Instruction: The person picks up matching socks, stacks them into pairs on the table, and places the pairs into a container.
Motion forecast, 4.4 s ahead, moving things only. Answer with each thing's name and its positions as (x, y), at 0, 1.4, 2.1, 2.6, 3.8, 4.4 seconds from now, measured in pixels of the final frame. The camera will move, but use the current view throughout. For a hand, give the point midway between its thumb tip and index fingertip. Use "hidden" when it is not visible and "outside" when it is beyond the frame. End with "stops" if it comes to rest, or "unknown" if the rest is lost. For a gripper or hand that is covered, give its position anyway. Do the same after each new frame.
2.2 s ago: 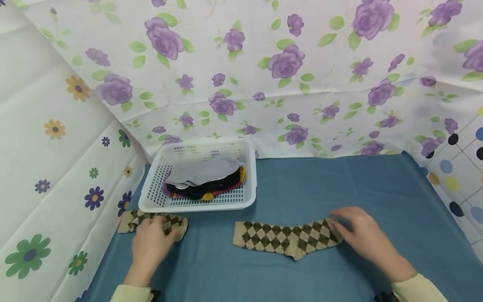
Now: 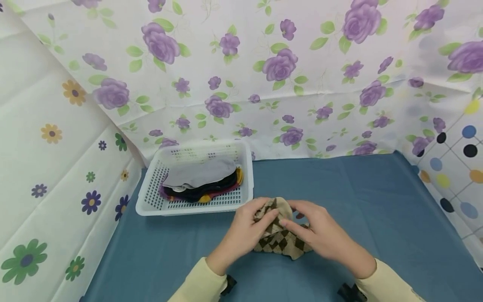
beige and brown argyle sock: (275, 218) (299, 197) (289, 192) (282, 206) (283, 214) (286, 217)
left hand: (273, 205) (276, 214) (259, 207) (244, 218) (229, 202) (231, 209)
right hand: (279, 212) (311, 174) (316, 175) (322, 199) (322, 199) (329, 204)

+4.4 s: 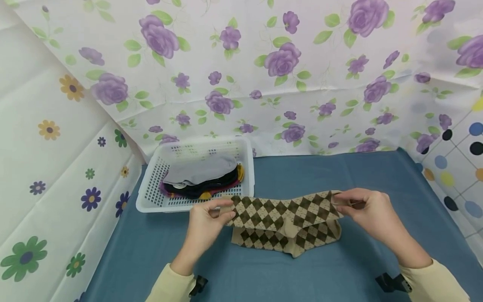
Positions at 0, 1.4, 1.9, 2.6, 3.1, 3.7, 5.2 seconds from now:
beige and brown argyle sock: (290, 242) (290, 242) hidden hidden hidden hidden (254, 188)
beige and brown argyle sock: (287, 215) (290, 234) (290, 236) (289, 237) (290, 236) (289, 236) (254, 195)
left hand: (232, 206) (243, 226) (241, 229) (242, 225) (242, 225) (238, 225) (196, 193)
right hand: (330, 202) (330, 221) (329, 226) (318, 227) (322, 224) (325, 222) (299, 179)

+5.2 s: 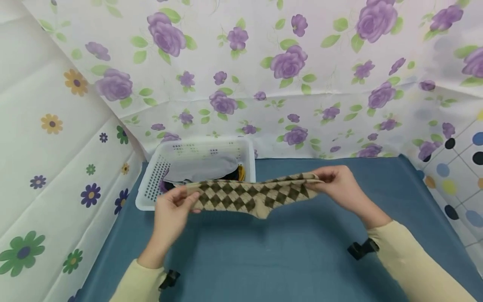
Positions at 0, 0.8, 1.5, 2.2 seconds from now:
beige and brown argyle sock: (258, 190) (204, 165) (201, 170) (201, 172)
beige and brown argyle sock: (255, 197) (204, 163) (201, 168) (201, 171)
left hand: (197, 192) (157, 161) (156, 170) (158, 172)
right hand: (302, 182) (244, 150) (237, 156) (234, 156)

